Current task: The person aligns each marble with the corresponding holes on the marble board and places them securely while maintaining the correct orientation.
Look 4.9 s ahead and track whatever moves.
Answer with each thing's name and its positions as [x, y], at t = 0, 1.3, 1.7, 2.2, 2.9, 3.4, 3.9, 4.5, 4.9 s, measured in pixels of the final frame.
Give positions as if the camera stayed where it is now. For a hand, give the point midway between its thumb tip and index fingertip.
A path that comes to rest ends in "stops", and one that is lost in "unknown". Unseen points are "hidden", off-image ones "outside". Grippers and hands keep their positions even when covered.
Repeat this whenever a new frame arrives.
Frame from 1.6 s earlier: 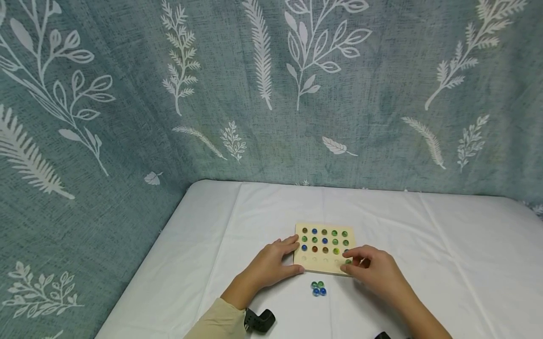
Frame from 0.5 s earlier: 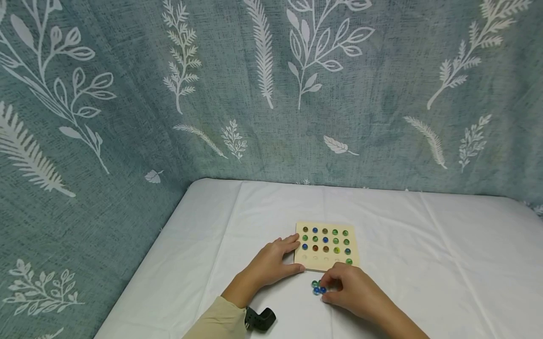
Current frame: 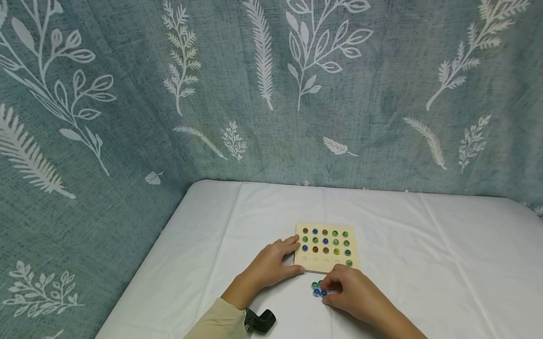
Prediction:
dark blue glass marble: [324, 293] [305, 255] stops
right hand: [325, 292] [308, 255] [307, 254] [307, 255] [311, 252] [322, 268] [323, 280] [325, 287] [326, 286]

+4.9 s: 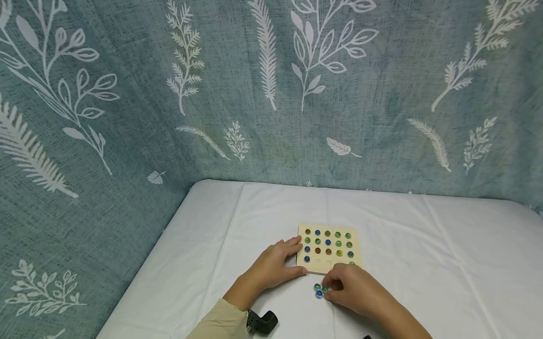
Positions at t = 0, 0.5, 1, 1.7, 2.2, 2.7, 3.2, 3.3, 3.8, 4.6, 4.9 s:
green glass marble: [326, 289] [328, 259] [323, 250] [319, 258] stops
right hand: [328, 288] [329, 258] [324, 247] [322, 256] [322, 257] [328, 252] [323, 270] [323, 276] [322, 286] [327, 287] [326, 284]

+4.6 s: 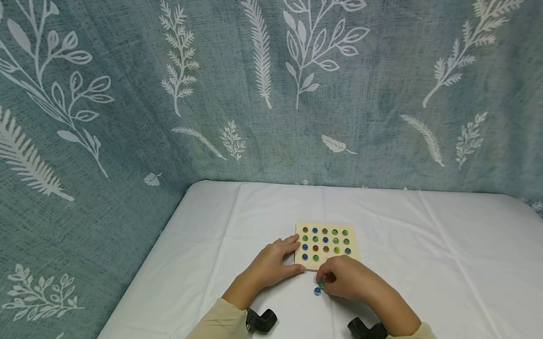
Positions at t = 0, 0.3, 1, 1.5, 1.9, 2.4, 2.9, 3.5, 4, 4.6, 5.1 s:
green glass marble: [322, 284] [322, 281] [332, 245] [329, 251] [328, 253] stops
light blue glass marble: [317, 291] [317, 291] [317, 291] [317, 291] [317, 291] [317, 291] [317, 291] [317, 291] [318, 287] [316, 290] [342, 241]
right hand: [325, 283] [325, 280] [335, 240] [330, 247] [330, 250] [329, 253] [327, 252] [324, 259] [321, 282] [320, 285] [342, 239]

